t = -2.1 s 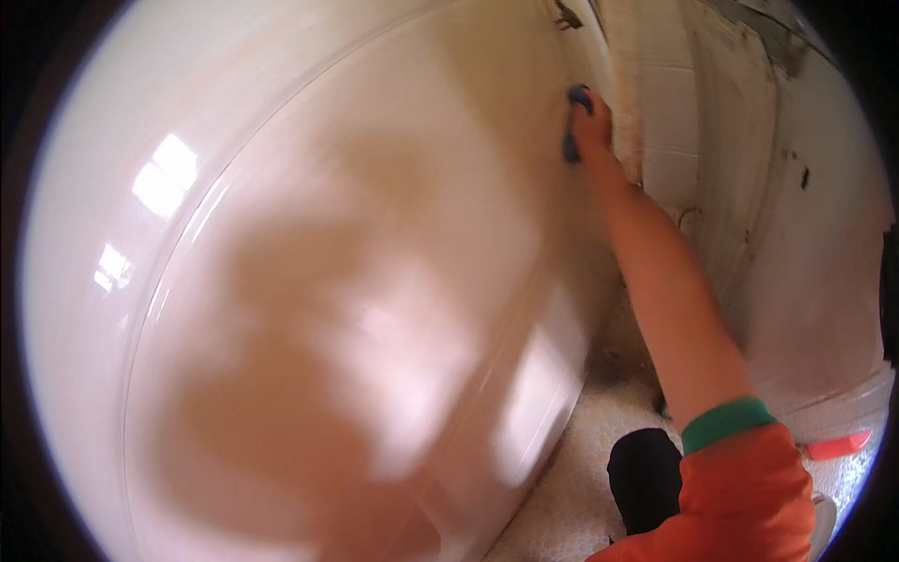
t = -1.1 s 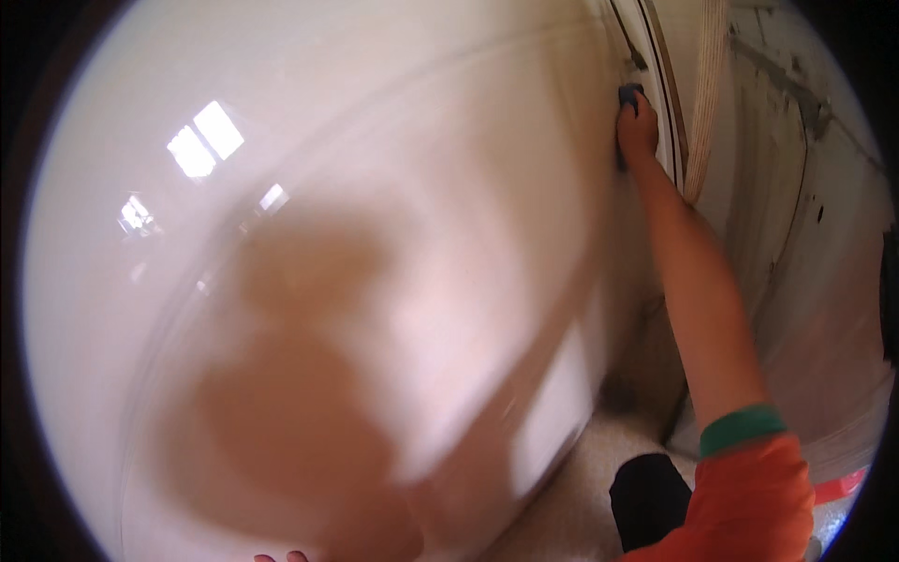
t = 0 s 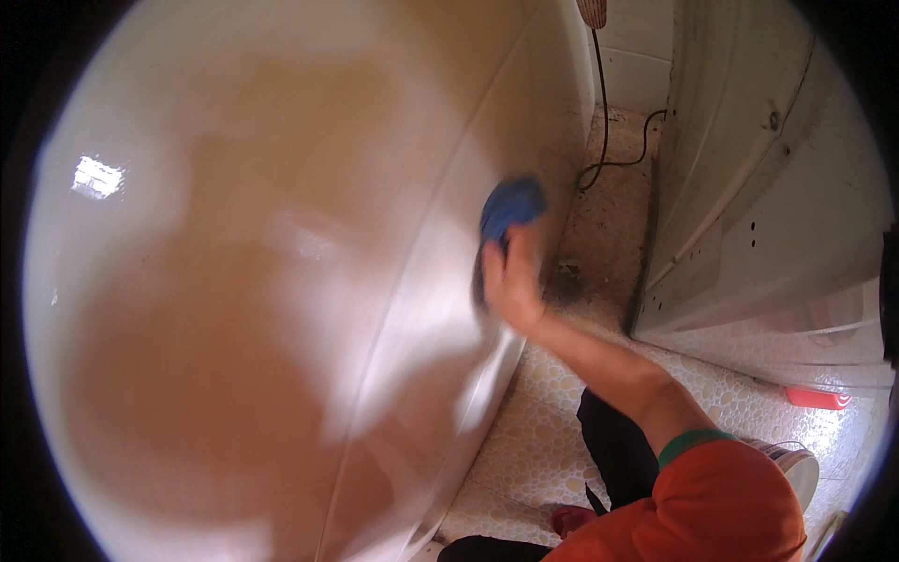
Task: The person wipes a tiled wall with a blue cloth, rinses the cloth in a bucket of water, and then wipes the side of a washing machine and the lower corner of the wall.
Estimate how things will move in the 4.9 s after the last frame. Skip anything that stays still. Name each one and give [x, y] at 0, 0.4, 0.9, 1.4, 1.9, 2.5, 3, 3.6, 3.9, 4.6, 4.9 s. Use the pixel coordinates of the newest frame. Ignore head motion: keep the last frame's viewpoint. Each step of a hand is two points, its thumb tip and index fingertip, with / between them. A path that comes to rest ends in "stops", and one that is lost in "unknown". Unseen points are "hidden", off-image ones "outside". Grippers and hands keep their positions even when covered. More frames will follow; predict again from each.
blue cloth: [506, 219] [552, 198] [469, 272] [366, 416] [526, 267] [492, 339] [321, 552] [395, 368] outside [339, 520] outside
left hand: outside outside outside outside outside outside outside/[236, 559] outside outside [363, 504]/[349, 516] outside
right hand: [489, 244]/[504, 225] [554, 184]/[555, 186] [447, 304]/[460, 286] [380, 438]/[384, 434] [523, 266]/[527, 263] [477, 351]/[483, 339] [348, 555]/[330, 557] [381, 403]/[363, 383] outside [283, 391]/[222, 380] [274, 392]/[212, 381]

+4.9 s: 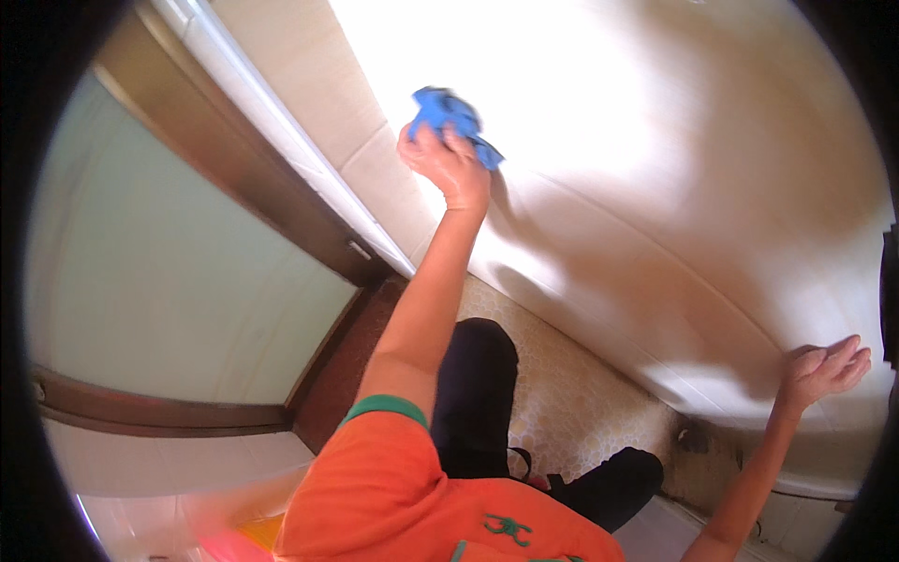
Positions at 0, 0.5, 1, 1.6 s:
blue cloth: [452, 124] [438, 132] [441, 213] [461, 207]
left hand: [457, 127]/[434, 118] [460, 146]/[448, 143] [446, 220]/[443, 223] [476, 204]/[472, 212]
right hand: [831, 346]/[858, 331] [813, 291]/[834, 264] [825, 310]/[847, 286] [823, 308]/[846, 286]

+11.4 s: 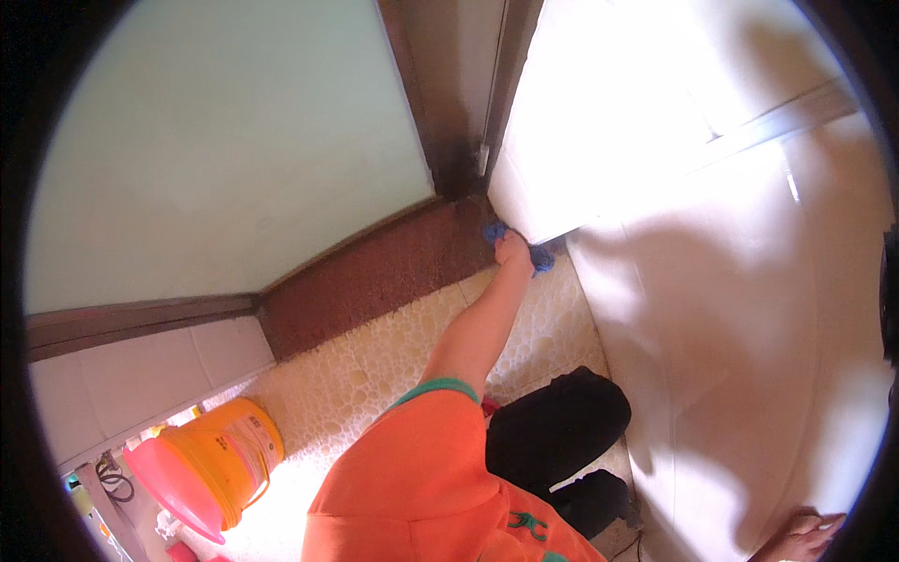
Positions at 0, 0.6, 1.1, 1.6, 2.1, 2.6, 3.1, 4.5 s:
blue cloth: [517, 244] [646, 96] [599, 79] hidden outside hidden hidden [743, 508]
left hand: [507, 229]/[510, 233] [710, 180]/[683, 98] [625, 131]/[602, 81] unknown

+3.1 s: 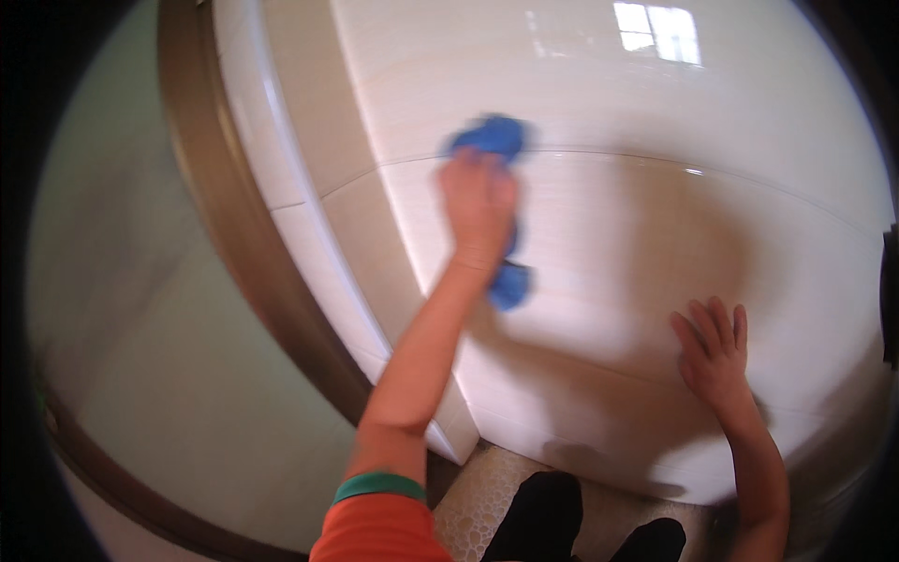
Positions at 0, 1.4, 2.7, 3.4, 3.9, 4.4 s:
blue cloth: [494, 162] [699, 410] hidden outside hidden hidden
left hand: [505, 179]/[493, 160] [697, 420]/[707, 415] unknown
right hand: [696, 342]/[679, 317] [707, 548]/[724, 533] unknown

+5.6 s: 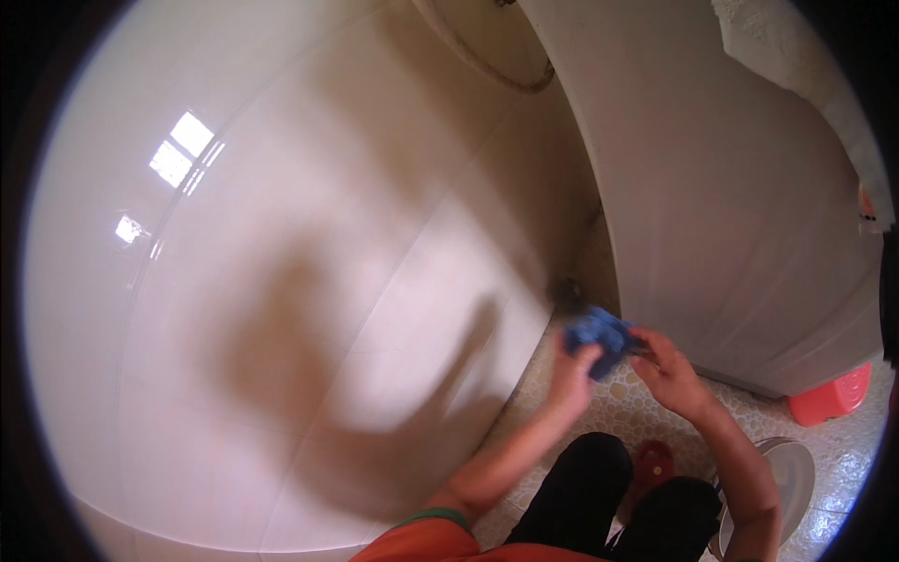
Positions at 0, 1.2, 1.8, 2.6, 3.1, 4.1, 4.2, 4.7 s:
blue cloth: [598, 340] [309, 412] [499, 282] [473, 374] [495, 350] [454, 439] [481, 446] [517, 393]
left hand: [595, 345]/[585, 324] [321, 412]/[326, 397] [505, 296]/[508, 291] [483, 380]/[482, 375] [495, 356]/[498, 350] [476, 441]/[476, 438] [487, 439]/[488, 436] [518, 382]/[517, 379]
right hand: [641, 361]/[636, 341] [596, 352]/[589, 348] [626, 351]/[621, 346] [696, 419]/[693, 413] [709, 435]/[708, 427] [712, 436]/[710, 427] stops

